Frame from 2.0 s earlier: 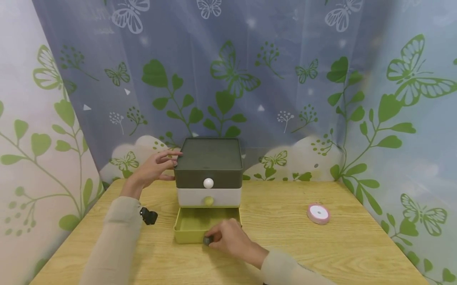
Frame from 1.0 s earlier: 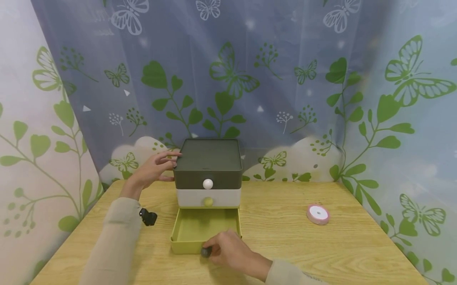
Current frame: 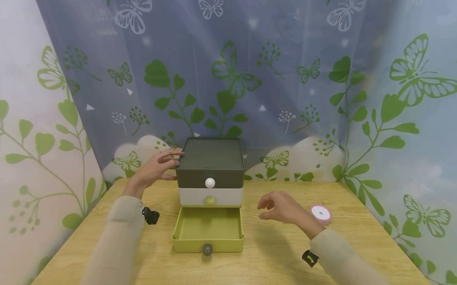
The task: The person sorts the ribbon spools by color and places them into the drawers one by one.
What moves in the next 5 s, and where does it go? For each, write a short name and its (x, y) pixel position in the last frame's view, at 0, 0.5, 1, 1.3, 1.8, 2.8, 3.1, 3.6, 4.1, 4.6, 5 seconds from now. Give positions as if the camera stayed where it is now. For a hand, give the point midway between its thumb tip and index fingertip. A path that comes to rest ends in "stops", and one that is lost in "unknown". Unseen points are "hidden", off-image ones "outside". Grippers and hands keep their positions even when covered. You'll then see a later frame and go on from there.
pink ribbon spool: (321, 214) (321, 214) (321, 214) (320, 214) (318, 213) (291, 210) (283, 212) (266, 212) (249, 214) (234, 217) (226, 223)
right hand: (257, 211) (276, 203) (304, 205) (308, 209) (308, 210) (284, 210) (277, 212) (261, 213) (247, 214) (233, 219) (224, 224)

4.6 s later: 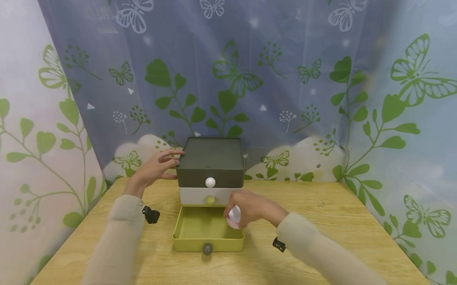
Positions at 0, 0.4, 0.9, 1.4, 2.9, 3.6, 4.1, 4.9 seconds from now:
pink ribbon spool: (234, 217) (226, 222) (224, 226) (222, 227) (218, 228) (220, 224) stops
right hand: (233, 218) (224, 223) (221, 227) (220, 228) (214, 224) (216, 242) (212, 251) (212, 247)

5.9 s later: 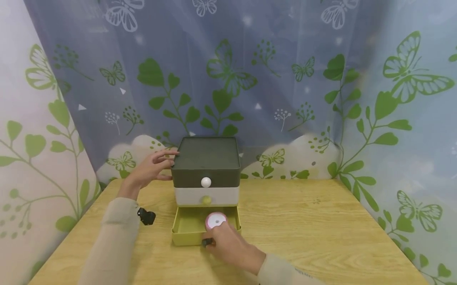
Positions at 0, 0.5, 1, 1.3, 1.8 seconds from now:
yellow-green drawer with dark knob: (206, 228) (207, 223) (207, 218) (206, 215) (207, 212)
right hand: (207, 239) (207, 229) (206, 219) (206, 217) (207, 213)

